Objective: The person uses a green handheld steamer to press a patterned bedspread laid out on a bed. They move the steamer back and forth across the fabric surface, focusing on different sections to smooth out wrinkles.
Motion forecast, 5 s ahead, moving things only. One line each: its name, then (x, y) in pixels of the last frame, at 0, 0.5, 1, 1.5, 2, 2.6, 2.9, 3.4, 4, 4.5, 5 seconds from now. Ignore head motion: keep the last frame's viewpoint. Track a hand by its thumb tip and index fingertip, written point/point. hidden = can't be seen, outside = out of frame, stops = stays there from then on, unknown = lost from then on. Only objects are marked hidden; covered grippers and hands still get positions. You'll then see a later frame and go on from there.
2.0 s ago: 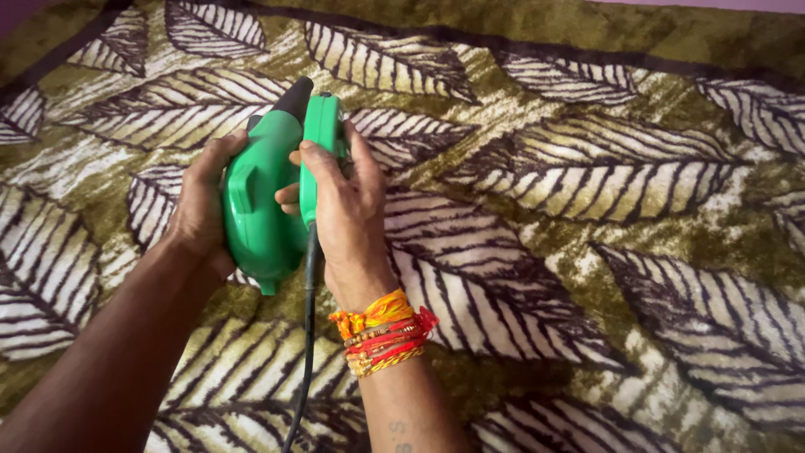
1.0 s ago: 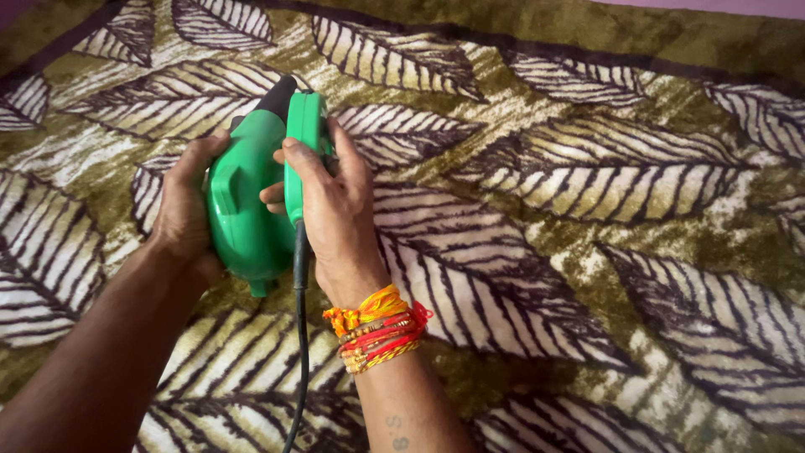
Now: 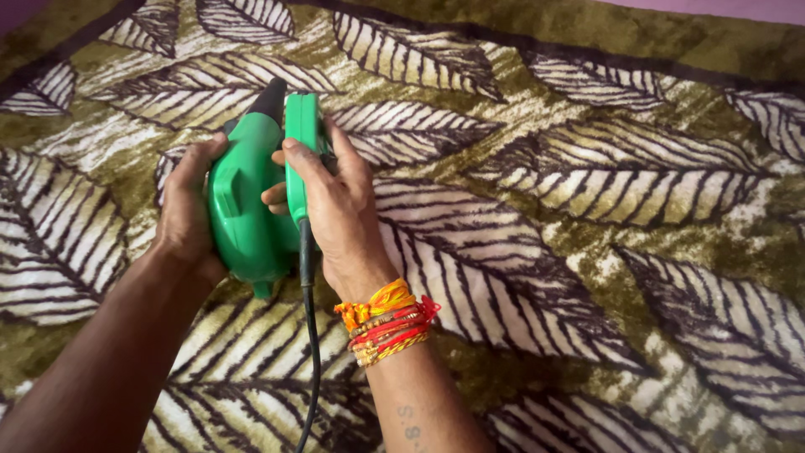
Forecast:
green corded handheld steamer with black nozzle: (259, 190) (259, 192) (263, 194) (269, 197) (268, 198) (270, 200) (271, 200) (271, 201) (273, 203) (275, 206) (280, 209)
left hand: (213, 138)/(264, 152) (213, 143)/(261, 154) (213, 146)/(260, 155) (219, 150)/(263, 158) (217, 154)/(260, 160) (218, 154)/(260, 161) (218, 159)/(264, 165) (217, 159)/(256, 163) (220, 164)/(255, 167) (220, 171)/(254, 174) (224, 172)/(253, 173)
right hand: (291, 143)/(290, 114) (292, 147)/(287, 121) (294, 149)/(290, 123) (300, 151)/(294, 122) (302, 153)/(295, 124) (304, 154)/(294, 129) (304, 152)/(295, 129) (306, 155)/(295, 125) (310, 155)/(299, 137) (313, 159)/(298, 141) (317, 159)/(298, 141)

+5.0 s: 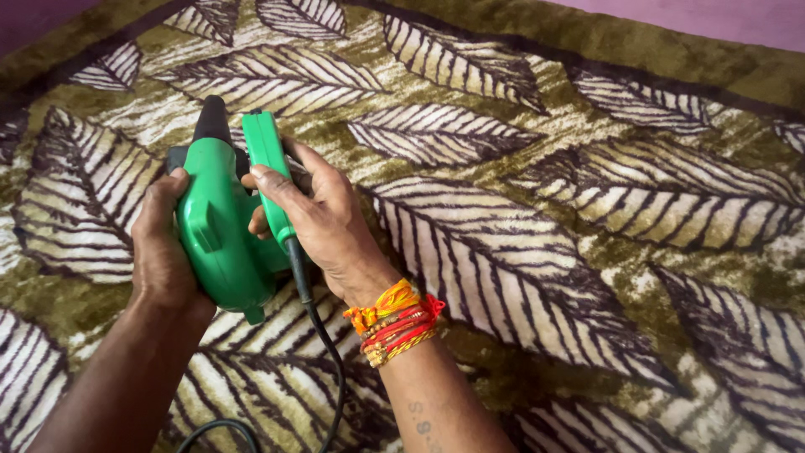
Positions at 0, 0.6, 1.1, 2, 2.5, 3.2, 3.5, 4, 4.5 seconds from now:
green corded handheld steamer with black nozzle: (228, 215) (228, 218) (227, 222) (233, 225) (231, 225) (236, 228) (235, 233) (238, 242) (241, 245)
left hand: (174, 172)/(213, 174) (174, 179)/(218, 178) (171, 187)/(217, 187) (177, 192)/(217, 196) (173, 193)/(214, 194) (177, 198)/(216, 199) (178, 205)/(214, 204) (176, 212)/(213, 211) (177, 215)/(217, 215)
right hand: (261, 173)/(252, 149) (261, 174)/(250, 150) (263, 175)/(247, 156) (272, 177)/(256, 148) (272, 175)/(252, 156) (277, 180)/(255, 155) (275, 182)/(252, 165) (277, 187)/(250, 173) (276, 190)/(253, 164)

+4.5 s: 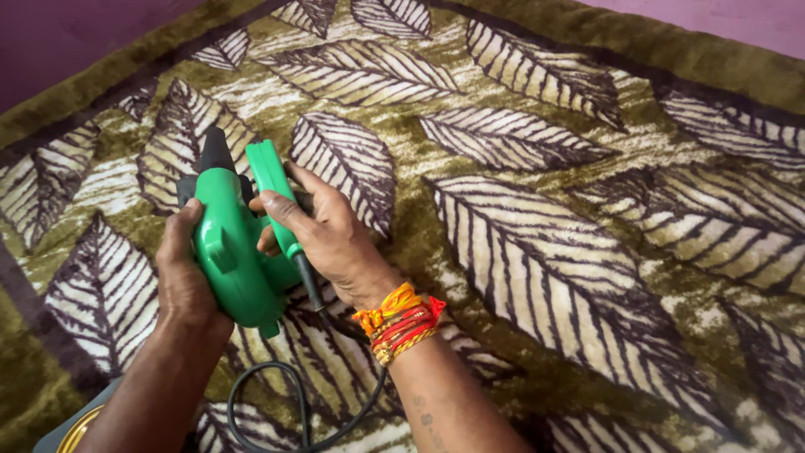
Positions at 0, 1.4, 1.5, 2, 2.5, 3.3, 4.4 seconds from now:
green corded handheld steamer with black nozzle: (238, 239) (225, 243) (220, 244) (216, 236) (211, 227) (201, 210) (138, 226)
left hand: (188, 206)/(228, 208) (181, 213)/(224, 210) (177, 211)/(224, 214) (177, 201)/(221, 203) (178, 202)/(217, 209) (178, 195)/(215, 205) (113, 185)/(169, 206)
right hand: (266, 196)/(257, 168) (252, 202)/(250, 174) (247, 203)/(244, 177) (243, 200)/(245, 172) (239, 196)/(242, 167) (227, 186)/(239, 153) (163, 187)/(199, 173)

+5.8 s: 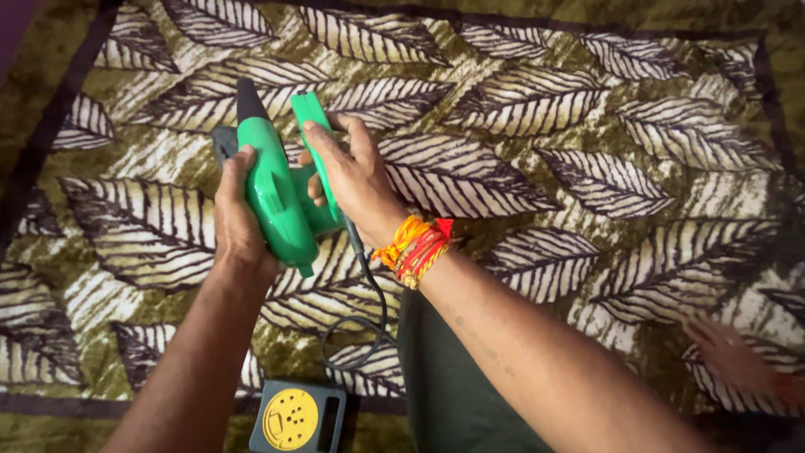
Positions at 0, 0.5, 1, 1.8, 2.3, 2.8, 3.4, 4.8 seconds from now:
green corded handheld steamer with black nozzle: (280, 184) (279, 186) (276, 185) (277, 181) (274, 181) (270, 182) (268, 179) (275, 160)
left hand: (240, 151)/(278, 158) (244, 148)/(275, 161) (240, 146)/(269, 154) (240, 145)/(271, 155) (237, 142)/(272, 155) (236, 139)/(270, 150) (235, 139)/(269, 151) (236, 131)/(278, 141)
right hand: (311, 127)/(314, 125) (311, 128)/(317, 128) (307, 127)/(315, 126) (306, 124)/(315, 124) (304, 124)/(313, 126) (301, 126)/(310, 129) (301, 126)/(313, 126) (298, 116)/(308, 109)

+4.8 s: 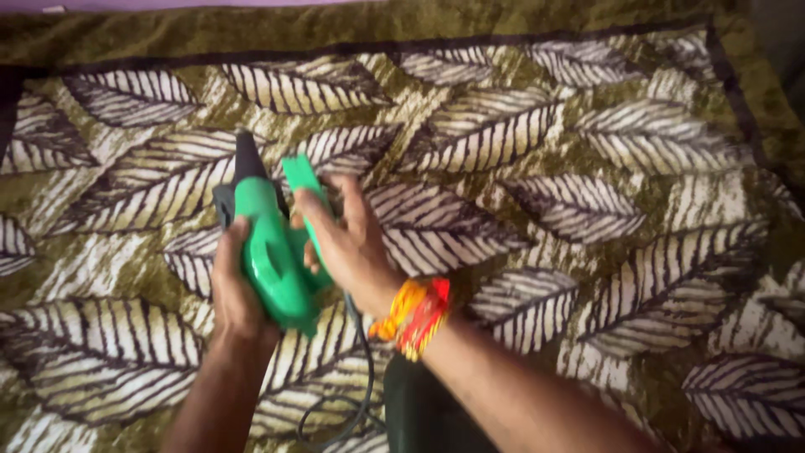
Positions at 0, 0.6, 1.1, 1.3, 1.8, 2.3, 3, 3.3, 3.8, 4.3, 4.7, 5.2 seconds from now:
green corded handheld steamer with black nozzle: (279, 244) (278, 274) (278, 272) (281, 266) (278, 273) (277, 282) (275, 272) (271, 268) (265, 261) (265, 263) (266, 264) (260, 261)
left hand: (233, 221)/(276, 221) (243, 246)/(288, 258) (246, 233)/(283, 240) (246, 229)/(279, 234) (244, 237)/(291, 243) (240, 239)/(283, 244) (242, 230)/(276, 241) (240, 226)/(275, 240) (241, 220)/(271, 233) (239, 227)/(270, 241) (239, 228)/(270, 247) (236, 225)/(271, 240)
right hand: (303, 198)/(308, 186) (307, 222)/(310, 217) (314, 217)/(329, 204) (320, 217)/(333, 202) (311, 215)/(322, 211) (306, 219)/(324, 216) (307, 214)/(326, 212) (304, 212)/(321, 215) (306, 207)/(320, 209) (303, 208)/(316, 213) (301, 211)/(316, 211) (295, 207)/(312, 209)

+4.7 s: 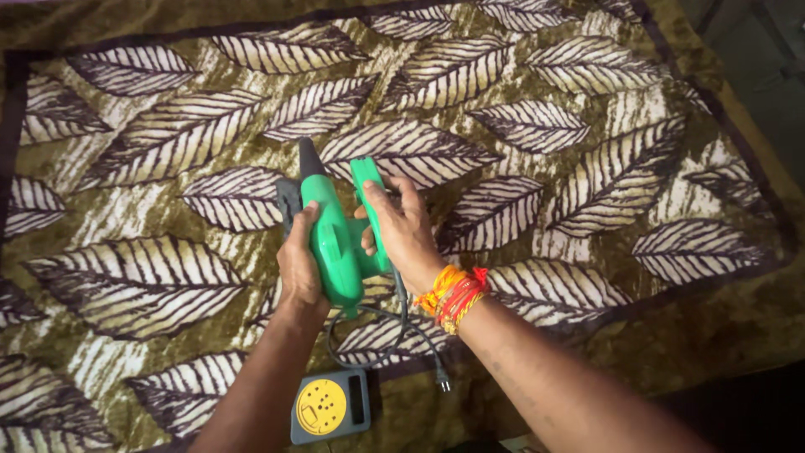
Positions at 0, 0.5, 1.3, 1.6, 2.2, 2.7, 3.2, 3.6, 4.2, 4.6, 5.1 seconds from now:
green corded handheld steamer with black nozzle: (337, 234) (331, 232) (329, 233) (331, 234) (334, 233) (338, 232) (341, 229) (343, 231) (346, 231) (350, 230) (354, 231)

